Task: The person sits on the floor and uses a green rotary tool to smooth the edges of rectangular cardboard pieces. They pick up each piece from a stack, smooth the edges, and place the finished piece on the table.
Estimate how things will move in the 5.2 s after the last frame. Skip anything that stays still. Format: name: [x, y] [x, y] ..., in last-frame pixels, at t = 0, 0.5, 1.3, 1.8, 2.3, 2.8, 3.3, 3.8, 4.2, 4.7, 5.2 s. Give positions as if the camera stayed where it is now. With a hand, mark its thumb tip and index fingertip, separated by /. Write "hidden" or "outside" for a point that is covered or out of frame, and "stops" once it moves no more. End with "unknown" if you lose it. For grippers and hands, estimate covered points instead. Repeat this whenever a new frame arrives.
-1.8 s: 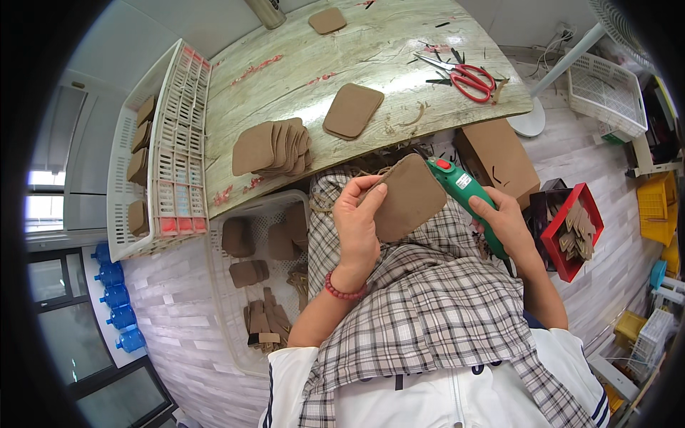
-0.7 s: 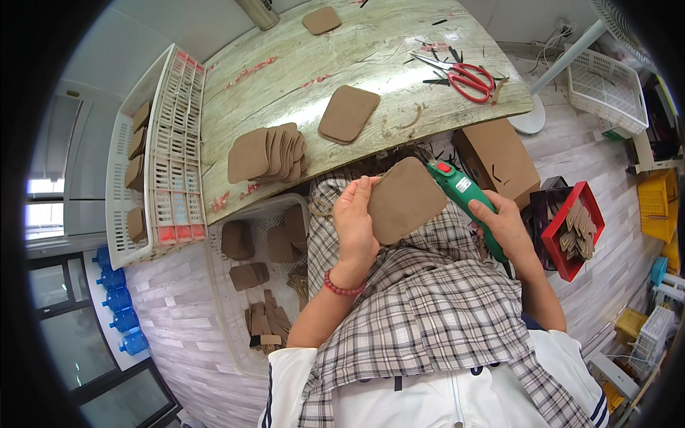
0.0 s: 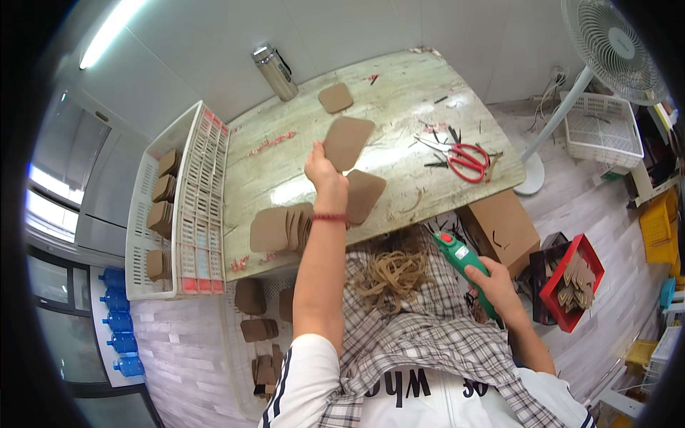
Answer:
green electric cutting tool: [462, 259] [467, 259] [458, 265] [448, 248] [438, 252] [447, 241] [466, 241] [459, 262] [458, 264] [451, 279] [447, 285]
brown rectangular piece: [348, 142] [340, 106] stops
brown rectangular piece: [365, 195] [365, 195] [370, 196] [360, 194] [360, 194] [386, 205] [399, 222] [393, 243] [394, 265] [372, 278] [377, 286]
left hand: [317, 138]/[330, 136] [368, 196]/[344, 178] [365, 204]/[352, 199] [362, 206]/[352, 191] [364, 204]/[356, 191] [391, 214]/[384, 197] [398, 228]/[392, 211] [385, 244]/[385, 226] [388, 262]/[387, 243] [366, 253]/[364, 245] [375, 264]/[374, 254]
right hand: [470, 269]/[470, 272] [471, 271]/[471, 270] [462, 277]/[462, 272] [452, 265]/[451, 258] [442, 268]/[440, 261] [451, 257]/[449, 254] [473, 254]/[469, 254] [467, 278]/[465, 272] [466, 277]/[463, 275] [464, 288]/[462, 289] [459, 293]/[459, 295]

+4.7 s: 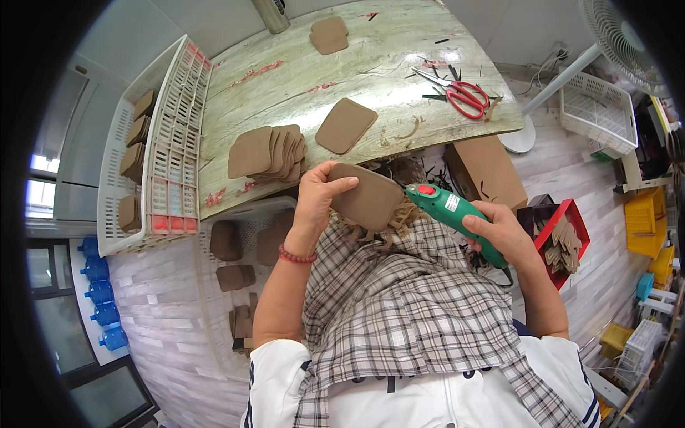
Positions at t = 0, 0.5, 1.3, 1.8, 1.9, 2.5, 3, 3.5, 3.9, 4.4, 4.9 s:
green electric cutting tool: [449, 210] [444, 217] [424, 213] [440, 202] [446, 204] [452, 192] [452, 179] [454, 177] [463, 170] [473, 169] [475, 178]
brown rectangular piece: [366, 197] [371, 208] [374, 236] [248, 138] [259, 136] stops
brown rectangular piece: [346, 126] [346, 126] [346, 126] [346, 126] [346, 126] [358, 130] [364, 112] [376, 117] [399, 135] [409, 148] [404, 162]
left hand: [355, 180]/[352, 171] [364, 193]/[363, 182] [378, 222]/[385, 192] [232, 132]/[223, 118] [265, 123]/[255, 101] [355, 137]/[333, 126] [367, 126]/[353, 112] [383, 132]/[369, 116] [407, 152]/[394, 133] [412, 166]/[402, 142] [402, 177]/[398, 152]
right hand: [464, 219]/[460, 223] [458, 225]/[456, 230] [438, 220]/[435, 225] [451, 213]/[446, 216] [457, 214]/[453, 217] [460, 204]/[456, 206] [459, 193]/[453, 191] [461, 192]/[454, 191] [471, 182]/[464, 188] [486, 180]/[473, 188] [488, 190]/[478, 195]

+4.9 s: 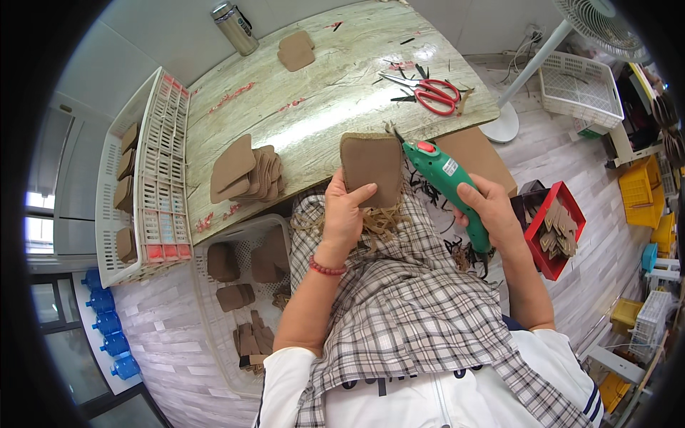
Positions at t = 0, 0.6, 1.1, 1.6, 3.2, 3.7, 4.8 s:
green electric cutting tool: [446, 175] [441, 201] [436, 206] [430, 216] [425, 207] stops
brown rectangular piece: [372, 169] [374, 198] [362, 212] [352, 216] [360, 242] [365, 241] [371, 274]
left hand: [374, 184]/[367, 159] [365, 213]/[369, 183] [351, 212]/[347, 195] [344, 203]/[342, 192] [336, 221]/[340, 224] [333, 220]/[342, 223] [358, 256]/[360, 256]
right hand: [460, 186]/[452, 192] [454, 214]/[450, 210] [451, 213]/[447, 220] [446, 223]/[444, 229] [434, 219]/[434, 219] stops

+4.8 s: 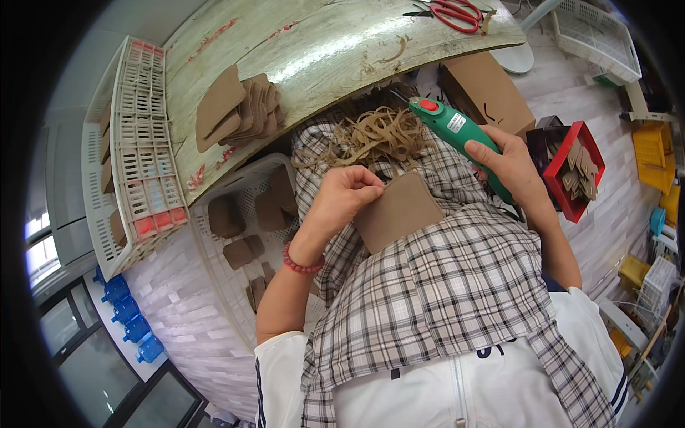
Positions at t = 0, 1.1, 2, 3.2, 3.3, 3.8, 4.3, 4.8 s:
brown rectangular piece: [398, 211] [397, 212] [394, 212] [363, 164] [325, 143] [319, 115] [327, 108] [335, 105]
left hand: [380, 189]/[382, 190] [376, 191]/[378, 192] [370, 192]/[375, 194] [352, 180]/[342, 159] [334, 159]/[318, 136] [333, 131]/[307, 109] [341, 127]/[315, 100] [347, 126]/[323, 97]

